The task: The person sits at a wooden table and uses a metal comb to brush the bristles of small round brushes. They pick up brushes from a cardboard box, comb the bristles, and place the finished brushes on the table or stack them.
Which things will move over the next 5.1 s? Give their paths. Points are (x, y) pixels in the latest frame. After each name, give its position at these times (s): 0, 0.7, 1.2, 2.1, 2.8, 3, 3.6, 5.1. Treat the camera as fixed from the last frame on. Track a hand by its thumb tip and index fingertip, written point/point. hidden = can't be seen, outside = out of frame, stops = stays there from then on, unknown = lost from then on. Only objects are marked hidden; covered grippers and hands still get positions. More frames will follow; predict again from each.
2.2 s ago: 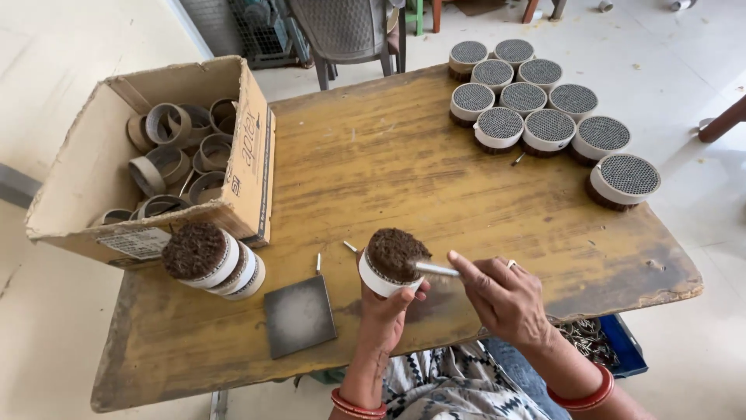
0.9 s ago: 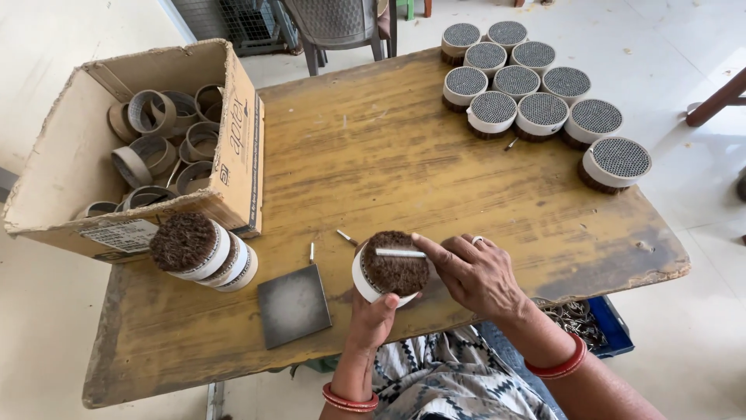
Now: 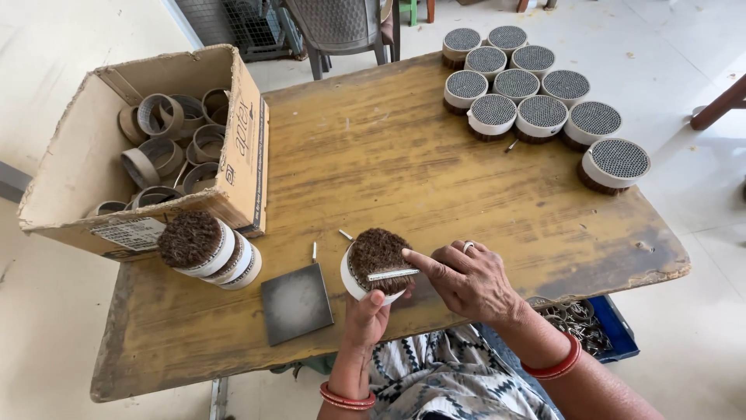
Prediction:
metal comb: (396, 274) (405, 279) (428, 252) (454, 214) (465, 217) (456, 221) (454, 226) (436, 221)
round white brush with brown bristles: (377, 266) (386, 272) (378, 264) (399, 275) (443, 263) (440, 268) (440, 273) (286, 301)
left hand: (379, 293)/(387, 255) (384, 301)/(378, 245) (380, 294)/(361, 240) (412, 309)/(379, 244) (426, 290)/(418, 253) (419, 288)/(412, 251) (421, 289)/(420, 249) (317, 309)/(251, 282)
right hand: (431, 276)/(409, 246) (440, 280)/(417, 254) (452, 264)/(441, 235) (452, 250)/(447, 227) (476, 267)/(457, 259) (476, 263)/(450, 260) (475, 268)/(446, 263) (447, 237)/(457, 219)

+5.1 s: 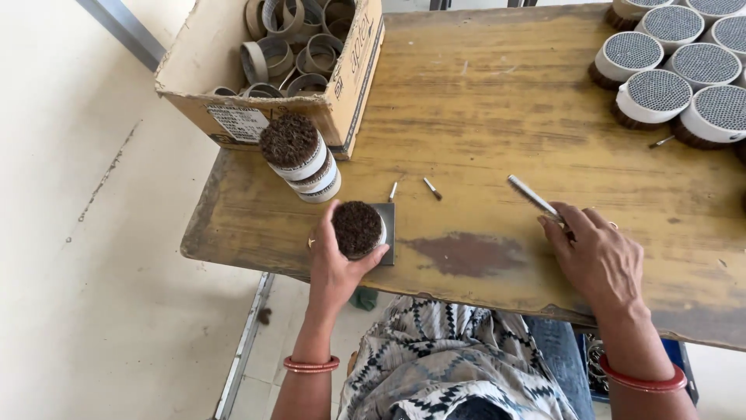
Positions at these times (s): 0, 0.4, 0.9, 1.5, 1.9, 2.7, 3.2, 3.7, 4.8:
metal comb: (539, 201) (527, 220) (526, 215) (527, 214) (530, 220) (638, 260) (658, 260) (572, 221) (503, 226)
round white brush with brown bristles: (359, 230) (358, 227) (358, 219) (364, 223) (268, 203) hidden hidden hidden (262, 199)
round white brush with brown bristles: outside outside outside outside outside outside outside hidden (482, 211)
left hand: (385, 248)/(332, 201) (386, 243)/(333, 202) (385, 237)/(335, 195) (387, 244)/(337, 200) (289, 220)/(233, 197) outside outside unknown
right hand: (546, 221)/(564, 206) (538, 227)/(542, 214) (540, 233)/(545, 218) (540, 233)/(544, 219) (543, 236)/(547, 222) (570, 253)/(582, 244) (576, 251)/(580, 245) (592, 240)/(595, 223) (539, 255)/(529, 213)

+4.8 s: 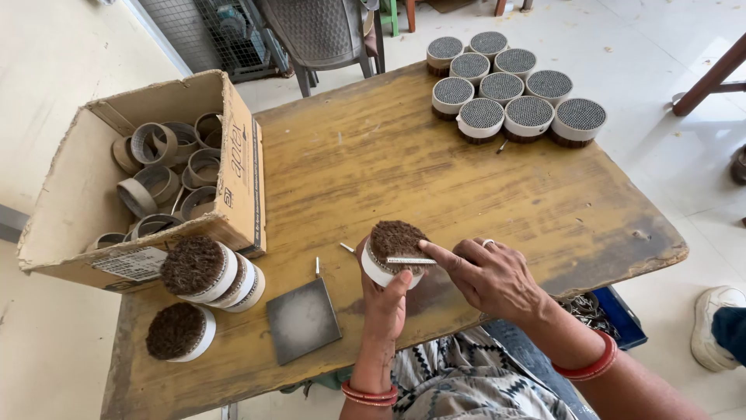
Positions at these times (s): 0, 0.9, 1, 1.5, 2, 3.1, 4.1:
metal comb: (413, 261) (409, 269) (411, 260) (428, 248) (402, 277) (411, 256) (484, 164)
round white brush with brown bristles: (395, 253) (390, 262) (394, 263) (380, 264) (382, 268) (400, 273) (447, 330)
left hand: (407, 275)/(382, 234) (406, 284)/(381, 242) (406, 283)/(382, 242) (396, 293)/(361, 248) (393, 297)/(371, 250) (411, 316)/(387, 254) (436, 365)/(409, 277)
right hand: (451, 273)/(425, 243) (444, 276)/(420, 248) (441, 271)/(418, 240) (455, 256)/(443, 230) (434, 281)/(408, 255) (456, 252)/(436, 226) (483, 213)/(477, 185)

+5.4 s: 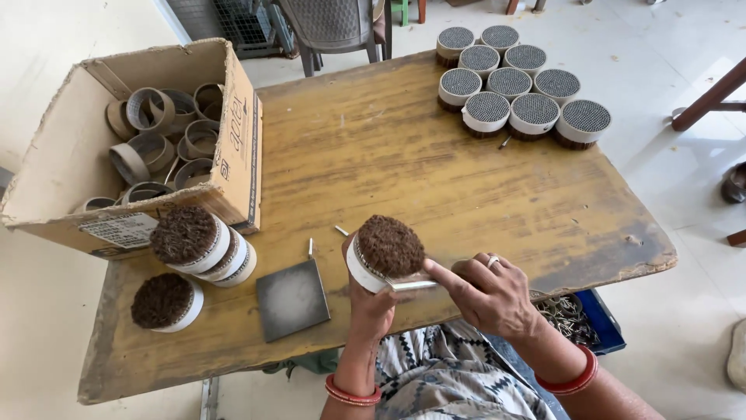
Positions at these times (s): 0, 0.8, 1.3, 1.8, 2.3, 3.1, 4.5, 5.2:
metal comb: (416, 285) (439, 234) (411, 259) (426, 288) (441, 254) (432, 278) (467, 228) (418, 276)
round white brush with brown bristles: (384, 253) (385, 260) (396, 270) (387, 253) (390, 265) (391, 259) (407, 254) (393, 259)
left hand: (400, 288)/(369, 231) (390, 295)/(365, 234) (409, 311)/(384, 244) (399, 292)/(380, 239) (389, 300)/(395, 252) (398, 294)/(384, 242) (387, 271)/(385, 232) (398, 286)/(380, 234)
right hand: (451, 280)/(433, 259) (456, 257)/(448, 228) (452, 251)/(435, 224) (457, 278)/(442, 251) (456, 280)/(444, 248) (459, 285)/(447, 255) (459, 267)/(461, 245) (452, 282)/(429, 254)

